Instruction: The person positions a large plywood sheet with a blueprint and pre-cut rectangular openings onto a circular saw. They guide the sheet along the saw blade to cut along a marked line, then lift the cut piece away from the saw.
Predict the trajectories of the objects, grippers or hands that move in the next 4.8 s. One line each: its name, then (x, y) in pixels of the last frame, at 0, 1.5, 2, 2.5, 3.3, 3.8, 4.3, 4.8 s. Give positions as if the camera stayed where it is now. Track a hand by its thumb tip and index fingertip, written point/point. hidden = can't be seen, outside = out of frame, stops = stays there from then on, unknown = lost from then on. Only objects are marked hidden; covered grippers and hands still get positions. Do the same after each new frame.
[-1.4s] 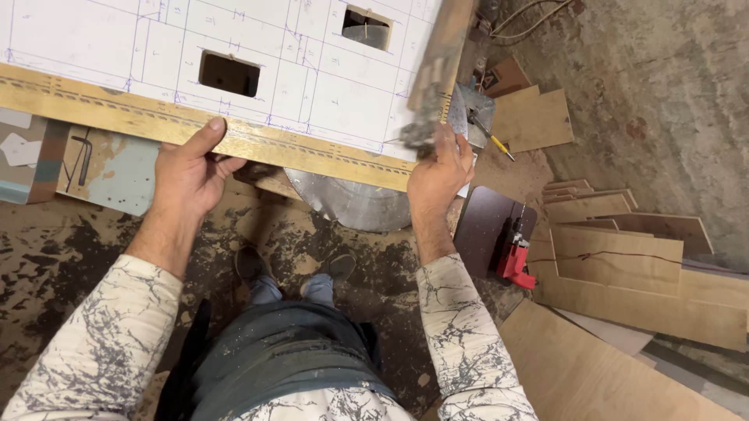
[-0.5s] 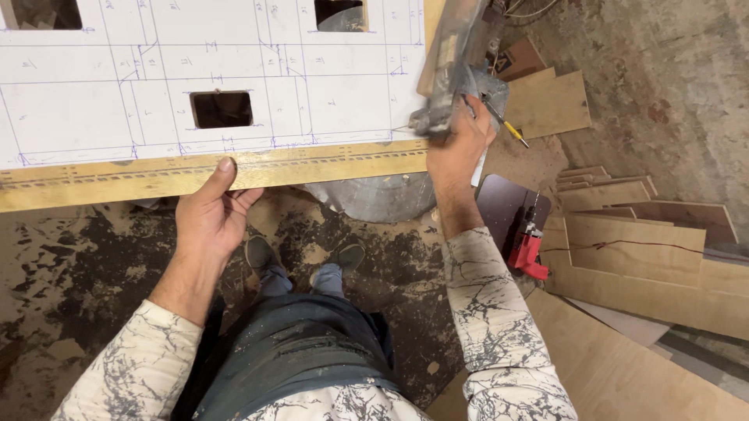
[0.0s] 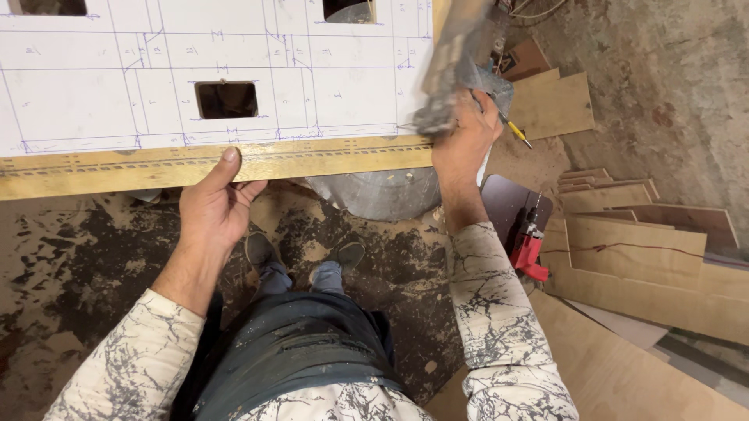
plywood sheet with white blueprint and rectangular openings: (217, 72) (218, 1) outside outside (227, 14) (259, 51) (258, 49) (263, 62)
left hand: (230, 151)/(236, 141) (76, 62)/(62, 37) unknown
right hand: (448, 117)/(447, 92) (484, 105)/(513, 85) (403, 161)/(456, 145) (399, 157)/(457, 132) (440, 104)/(464, 71) (405, 158)/(418, 135) (413, 164)/(435, 146) (414, 180)/(434, 165)

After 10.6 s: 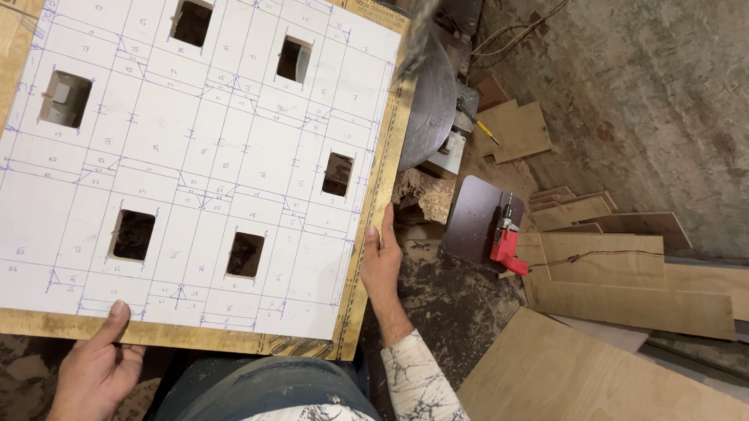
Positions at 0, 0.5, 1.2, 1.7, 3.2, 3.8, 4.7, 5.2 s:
plywood sheet with white blueprint and rectangular openings: (202, 140) (206, 140) (209, 138) (209, 138) (211, 140) (216, 134) (244, 133) (258, 157)
left hand: (113, 307)/(122, 303) (119, 308)/(120, 303) (127, 302)/(124, 294) (129, 300)/(128, 294) (138, 305)/(137, 303) (94, 301)/(107, 294) (11, 289)/(44, 283) (93, 341)/(114, 343)
right hand: (371, 227)/(388, 207) (373, 227)/(390, 207) (376, 224)/(393, 204) (376, 224)/(394, 204) (378, 220)/(395, 199) (382, 214)/(400, 193) (408, 201)/(421, 180) (427, 198)/(435, 184)

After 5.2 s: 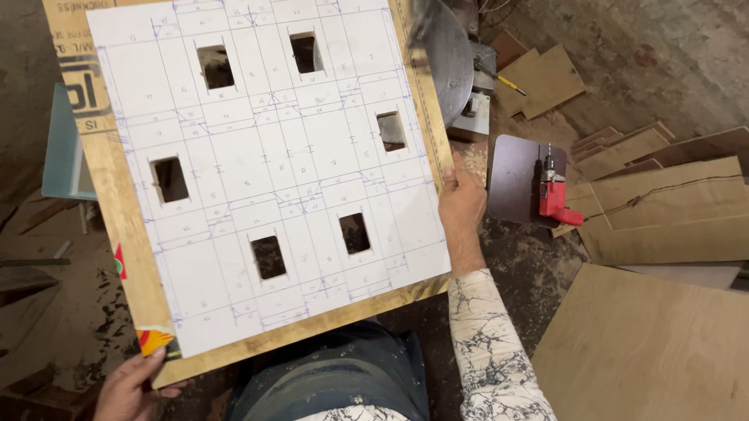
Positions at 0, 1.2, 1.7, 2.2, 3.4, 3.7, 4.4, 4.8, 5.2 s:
plywood sheet with white blueprint and rectangular openings: (275, 158) (341, 228) (376, 219) (379, 202) (389, 210) (390, 209) (388, 210) (394, 208) (413, 206)
left hand: (157, 352)/(176, 353) outside (181, 253)/(166, 244) (178, 207)/(173, 226) (191, 232)/(186, 256) (192, 238)/(186, 262) (193, 252)/(191, 265) (202, 262)/(205, 275) (227, 276)/(233, 288)
right hand: (448, 170)/(455, 154) (451, 385)/(424, 373) (491, 370)/(466, 366) (492, 367)/(474, 362) (514, 364)/(496, 362) (519, 361)/(501, 360) (529, 351)/(513, 358) (553, 395)/(515, 370) (502, 368)/(492, 352)

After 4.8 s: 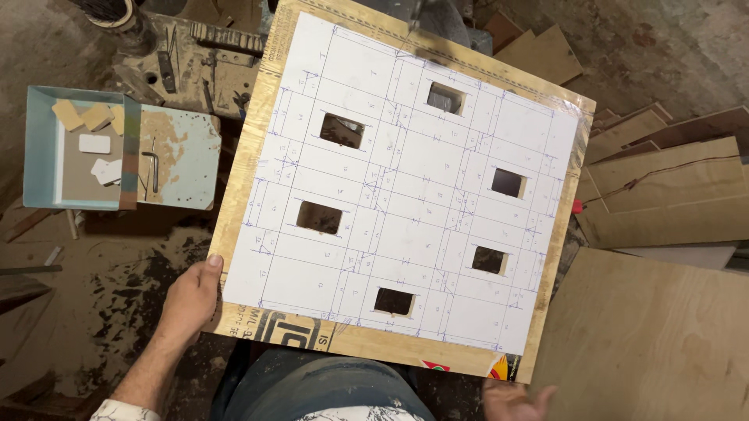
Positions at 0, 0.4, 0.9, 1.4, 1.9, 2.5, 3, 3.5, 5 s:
plywood sheet with white blueprint and rectangular openings: (405, 202) (423, 200) (442, 196) (442, 190) (441, 187) (442, 187) (445, 187) stops
left hand: (215, 258)/(216, 271) (241, 271)/(244, 283) (281, 294)/(290, 306) (288, 302)/(294, 313) (290, 302)/(299, 312) (294, 303)/(303, 312) (296, 302)/(307, 311) (295, 301)/(305, 313) (301, 301)/(310, 312)
right hand: (557, 380)/(518, 357) (508, 356)/(497, 340) (540, 335)/(538, 322) (552, 323)/(546, 313) (554, 314)/(550, 300) (558, 314)/(553, 302) stops

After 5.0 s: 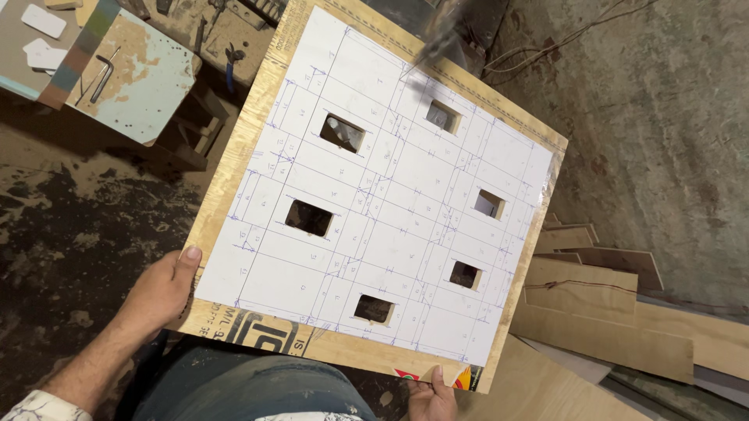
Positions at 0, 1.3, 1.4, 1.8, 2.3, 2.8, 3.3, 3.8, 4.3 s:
plywood sheet with white blueprint and rectangular openings: (391, 210) (396, 205) (396, 205) (396, 204) (397, 204) (397, 202) stops
left hand: (192, 250)/(197, 268) (201, 246)/(204, 265) (201, 246)/(205, 263) (201, 245)/(206, 263) (203, 244)/(207, 260) (205, 240)/(208, 256) (204, 236)/(209, 253) stops

